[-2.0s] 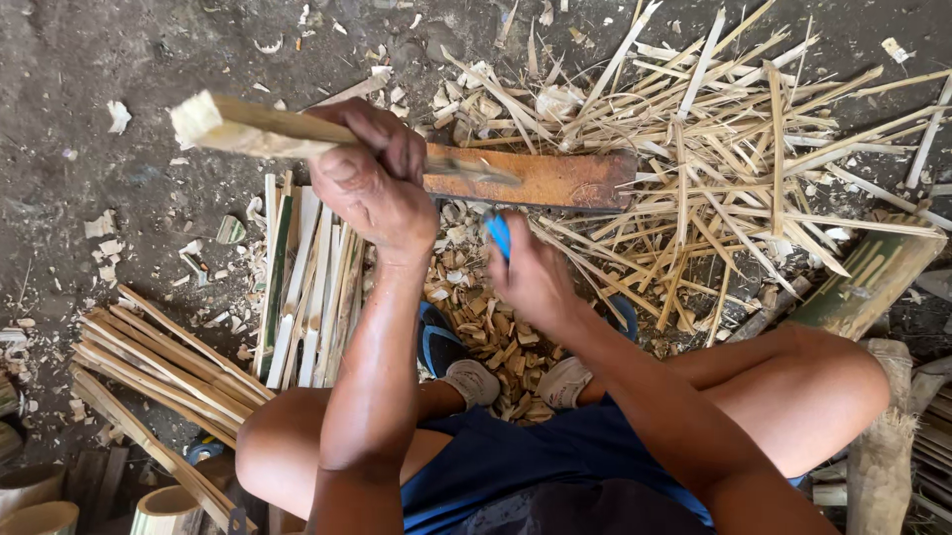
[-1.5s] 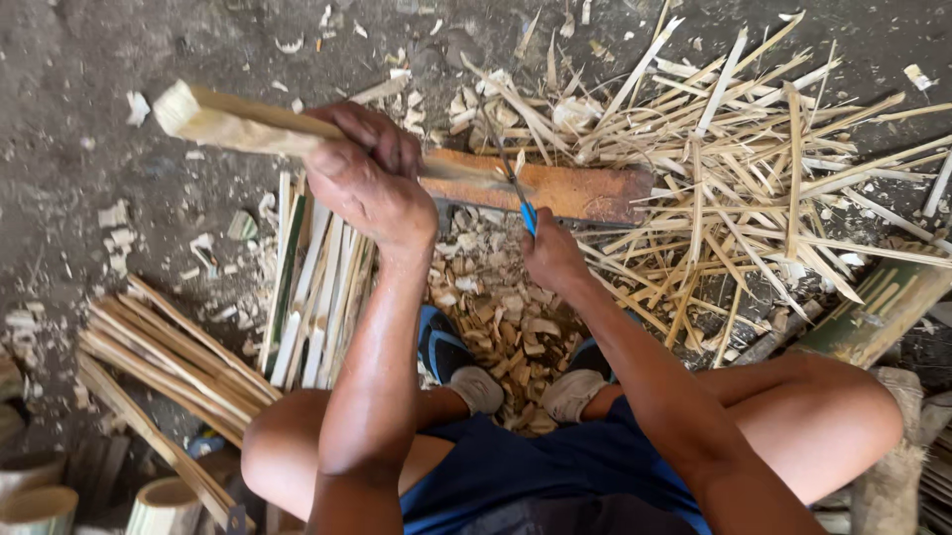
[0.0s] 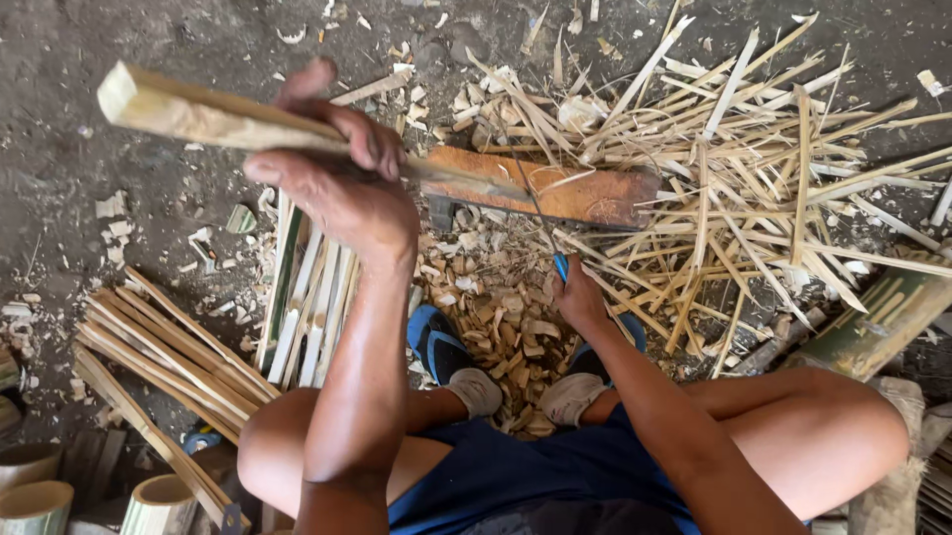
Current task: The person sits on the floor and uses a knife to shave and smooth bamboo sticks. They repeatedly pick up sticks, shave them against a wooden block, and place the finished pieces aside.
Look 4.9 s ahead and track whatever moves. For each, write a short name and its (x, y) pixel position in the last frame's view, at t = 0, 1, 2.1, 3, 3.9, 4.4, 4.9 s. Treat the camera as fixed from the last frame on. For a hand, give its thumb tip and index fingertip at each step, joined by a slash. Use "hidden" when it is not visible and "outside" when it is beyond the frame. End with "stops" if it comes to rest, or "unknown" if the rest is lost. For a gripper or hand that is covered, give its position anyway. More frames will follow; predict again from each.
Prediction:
knife with blue handle: (538, 211) (517, 213) (539, 204) (558, 122) (554, 167) (548, 194) (545, 202)
pale bamboo stick: (335, 144) (373, 157) (336, 166) (431, 97) (480, 51) (478, 72) (459, 89)
left hand: (267, 169)/(329, 78) (381, 170)/(410, 145) (310, 174)/(362, 158) (492, 78)/(490, 82) (505, 23)/(483, 13) (506, 59)/(490, 52) (508, 135)/(473, 100)
right hand: (560, 272)/(572, 260) (517, 231)/(523, 209) (546, 262)/(557, 249) (572, 232)/(585, 202) (559, 212)/(564, 202) (550, 232)/(561, 220) (556, 268)/(574, 248)

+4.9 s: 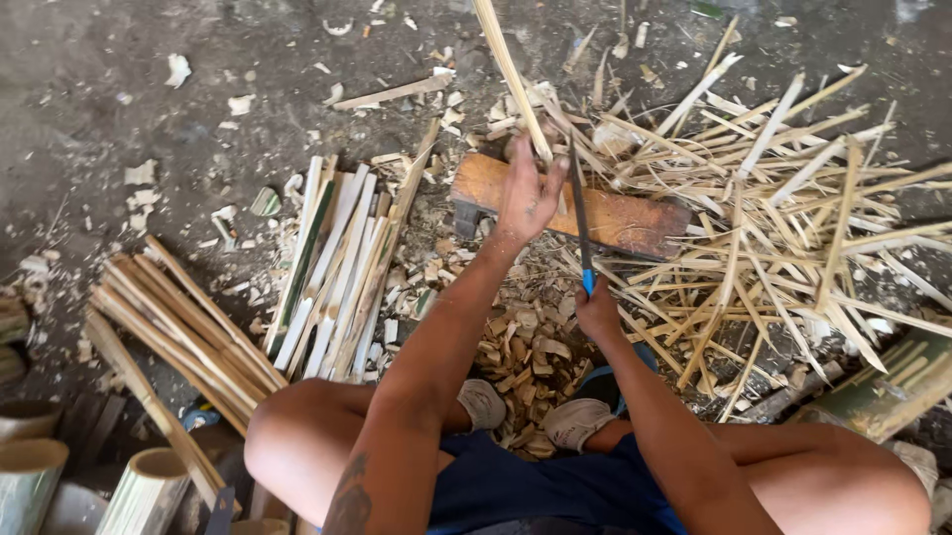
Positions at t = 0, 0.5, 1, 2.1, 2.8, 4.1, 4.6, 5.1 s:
knife with blue handle: (580, 223) (572, 248) (468, 242) (380, 267) (561, 197) (564, 153) (582, 133) (539, 195)
pale bamboo stick: (521, 101) (445, 134) (343, 182) (361, 278) hidden hidden hidden hidden
bamboo stick with green patches: (390, 238) (390, 238) (390, 238) (397, 274) (417, 153) (462, 107) (447, 100) (451, 105)
left hand: (562, 153)/(535, 114) (455, 132)/(437, 119) (339, 186)/(315, 170) (388, 316)/(382, 298) (410, 114)/(362, 84) (498, 112)/(481, 79) (484, 95)/(468, 61) (481, 120)/(492, 91)
right hand: (580, 290)/(602, 272) (579, 307)/(588, 309) (505, 300)/(510, 296) (435, 310)/(441, 304) (560, 269)/(566, 265) (579, 259)/(590, 239) (572, 229)/(588, 212) (545, 251)/(558, 239)

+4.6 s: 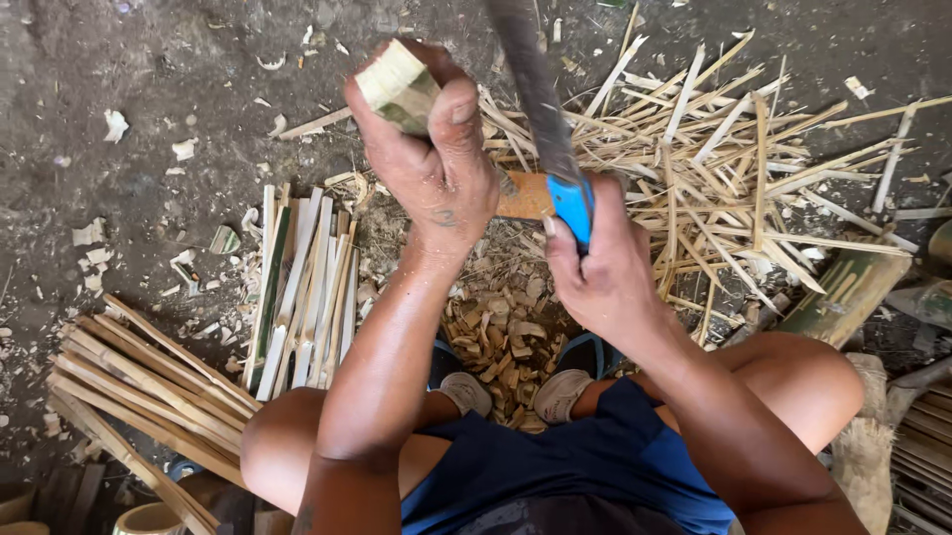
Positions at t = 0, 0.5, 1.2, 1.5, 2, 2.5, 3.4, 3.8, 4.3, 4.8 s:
knife with blue handle: (544, 119) (506, 188) (492, 161) (504, 215) (528, 193) (541, 188) (560, 134) (502, 139) (509, 147) (502, 180)
bamboo stick with green patches: (414, 104) (416, 110) (360, 116) (325, 148) (339, 149) (320, 147) (374, 165) stops
left hand: (454, 92)/(426, 60) (454, 120)/(454, 88) (406, 132)/(436, 116) (358, 148)/(388, 121) (368, 139)/(399, 113) (343, 140)/(369, 102) (368, 169)/(388, 125) (388, 161)/(394, 132) (404, 155)/(413, 139) (385, 157)/(394, 123)
right hand: (552, 216)/(564, 197) (523, 244)/(533, 229) (522, 254)/(526, 233) (510, 241)/(515, 224) (535, 239)/(548, 224) (548, 239)/(555, 238) (576, 263)/(596, 223) (548, 251)/(548, 225) (545, 248)/(555, 228) (535, 256)/(542, 237)

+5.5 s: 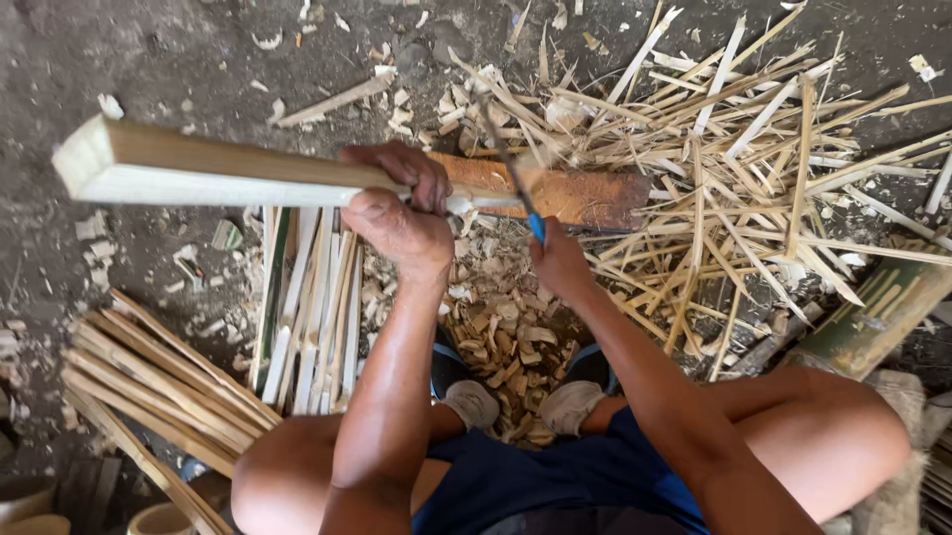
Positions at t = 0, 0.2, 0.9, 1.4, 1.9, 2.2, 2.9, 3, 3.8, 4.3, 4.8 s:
knife with blue handle: (515, 178) (531, 224) (542, 221) (545, 139) (582, 188) (537, 181) (534, 195) (534, 193) (537, 228) (542, 232) (547, 220)
bamboo stick with green patches: (312, 181) (291, 171) (359, 129) (402, 128) (450, 94) (451, 71) (493, 120) (476, 71) (472, 119) (488, 117) (460, 119)
left hand: (357, 203)/(400, 175) (338, 197)/(382, 169) (399, 132)/(405, 92) (410, 159)/(412, 67) (462, 112)/(452, 32) (467, 85)/outside (497, 36)/(489, 10) (494, 59)/(479, 22) (501, 137)/(500, 113) (524, 141)/(502, 118) (489, 141)/(494, 125)
right hand: (530, 242)/(540, 231) (531, 241)/(542, 223) (555, 282)/(567, 271) (567, 254)/(578, 218) (566, 224)/(562, 206) (560, 232)/(562, 215) (550, 232)/(561, 218) (551, 233)/(561, 219) (537, 249)/(550, 243) (545, 250)/(557, 242) (555, 264)/(567, 262)

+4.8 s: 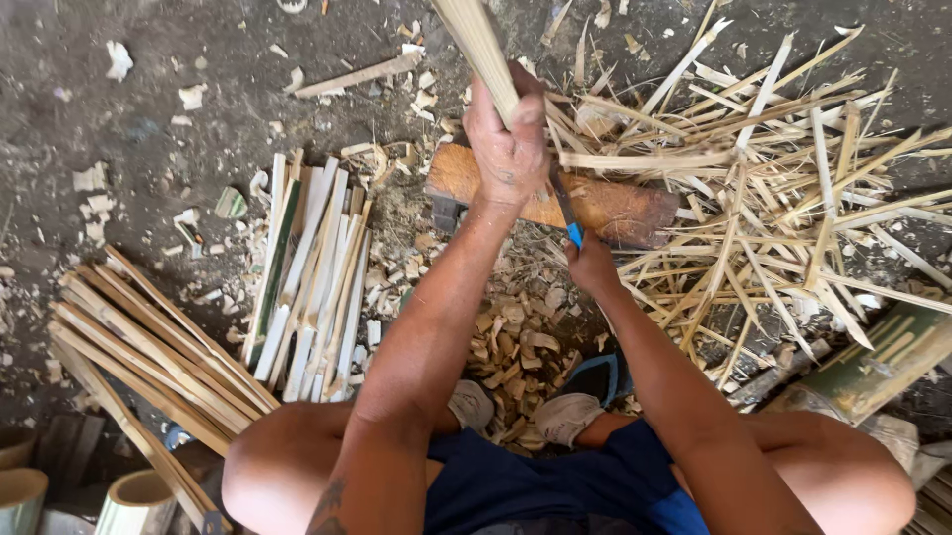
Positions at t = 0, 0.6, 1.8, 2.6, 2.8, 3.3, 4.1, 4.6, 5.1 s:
knife with blue handle: (564, 202) (679, 195) (541, 167) (528, 196) (544, 200) (562, 202) (511, 172) (521, 141) (560, 194)
bamboo stick with green patches: (498, 82) (433, 85) (465, 67) (406, 158) (390, 159) (376, 162) (425, 120) (392, 133) (380, 133)
left hand: (528, 107)/(531, 92) (443, 83)/(362, 60) (426, 31)/outside (395, 166)/(419, 124) (399, 186)/(421, 142) (365, 176)/(402, 153) (435, 146)/(464, 99) (401, 159)/(430, 123) (380, 170)/(416, 137)
right hand: (567, 248)/(580, 246) (624, 246)/(625, 248) (562, 252)/(571, 239) (540, 247)/(543, 230) (537, 236)/(549, 216) (553, 238)/(561, 226) (537, 245)/(540, 211) (536, 231)/(545, 209) (550, 236)/(564, 226)

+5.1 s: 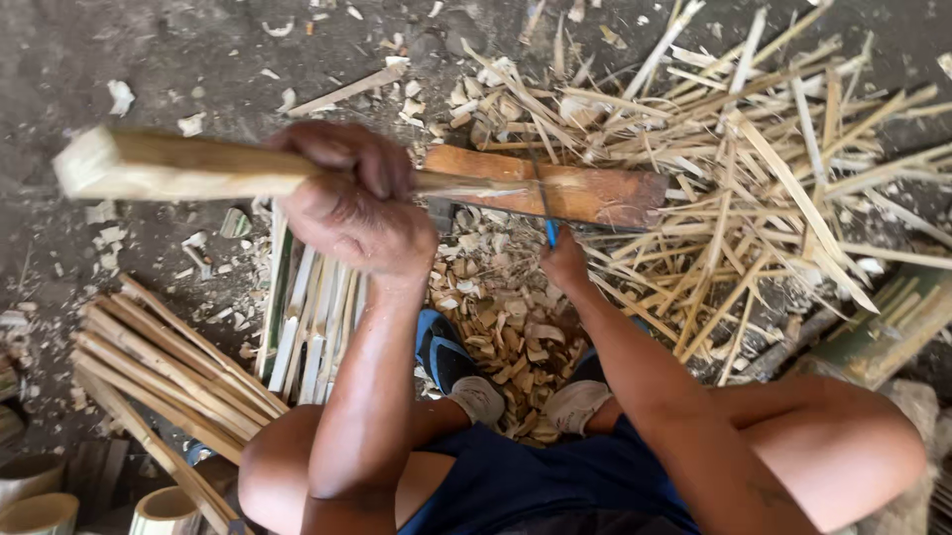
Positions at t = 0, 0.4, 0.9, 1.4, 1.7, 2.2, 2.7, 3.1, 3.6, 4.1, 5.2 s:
knife with blue handle: (541, 196) (492, 227) (518, 222) (533, 249) (550, 220) (546, 136) (528, 142) (525, 194) (531, 201) (548, 199) (545, 230)
bamboo stick with green patches: (305, 175) (334, 157) (301, 171) (316, 158) (345, 133) (389, 116) (419, 116) (414, 104) (370, 130) (319, 165) (463, 224)
left hand: (306, 211)/(344, 173) (340, 178)/(365, 147) (307, 186)/(336, 146) (314, 172)/(347, 140) (317, 172)/(343, 77) (413, 153)/(425, 99) (456, 146)/(446, 100) (441, 137)/(448, 81) (421, 190)/(451, 127) (424, 200)/(448, 157) (425, 198)/(470, 195)
right hand: (536, 239)/(550, 227) (509, 274)/(513, 254) (521, 247)/(526, 233) (537, 266)/(542, 246) (561, 280)/(573, 267) (566, 242)/(577, 208) (552, 229)/(562, 211) (523, 239)/(530, 238) (541, 247)/(558, 227) (553, 250)/(568, 233) (551, 288)/(554, 287)

